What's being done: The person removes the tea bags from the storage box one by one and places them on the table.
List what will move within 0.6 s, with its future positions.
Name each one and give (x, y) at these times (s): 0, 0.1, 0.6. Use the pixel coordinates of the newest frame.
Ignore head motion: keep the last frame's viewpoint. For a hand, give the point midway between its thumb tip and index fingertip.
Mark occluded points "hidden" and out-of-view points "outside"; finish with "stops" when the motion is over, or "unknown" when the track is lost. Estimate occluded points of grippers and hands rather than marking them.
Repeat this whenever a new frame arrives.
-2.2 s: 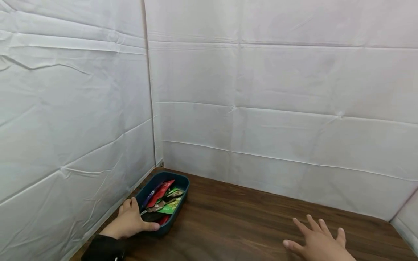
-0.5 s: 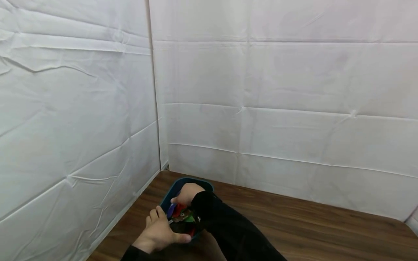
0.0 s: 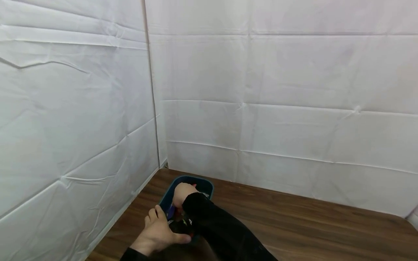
purple tea sachet: (171, 210) (173, 209) (184, 191)
right hand: (181, 203) (182, 201) (194, 195)

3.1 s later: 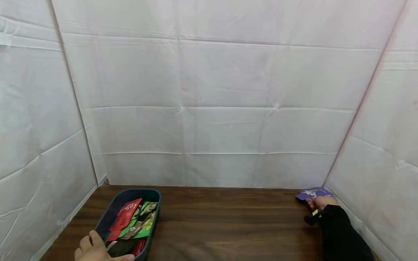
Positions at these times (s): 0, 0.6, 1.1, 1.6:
purple tea sachet: hidden (309, 196) (304, 195) (323, 198)

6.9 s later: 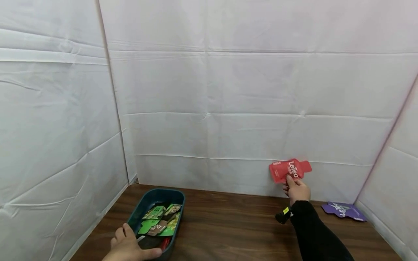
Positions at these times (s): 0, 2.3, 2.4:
red tea sachet: (289, 170) (297, 207) (297, 207)

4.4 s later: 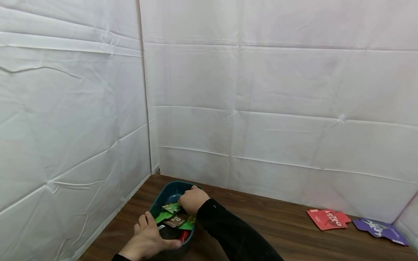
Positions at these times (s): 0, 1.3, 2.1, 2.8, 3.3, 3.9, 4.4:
black tea sachet: hidden (201, 182) (275, 187) (291, 208) (294, 211) stops

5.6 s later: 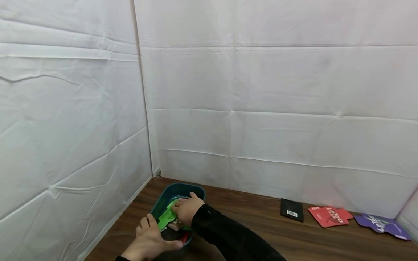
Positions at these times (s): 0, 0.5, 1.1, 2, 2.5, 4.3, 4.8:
green tea sachet: (168, 216) (169, 219) (173, 203) (239, 172) (258, 184) (263, 205) (263, 205)
right hand: (178, 212) (182, 216) (185, 197) (240, 176) (257, 189) (248, 176) (189, 187)

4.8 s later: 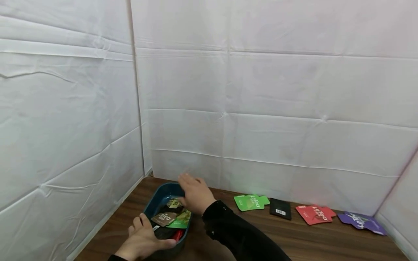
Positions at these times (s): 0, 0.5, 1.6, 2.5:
brown tea sachet: (165, 217) (165, 217) (158, 216) (180, 193)
right hand: (181, 186) (164, 216) (168, 219) (192, 187)

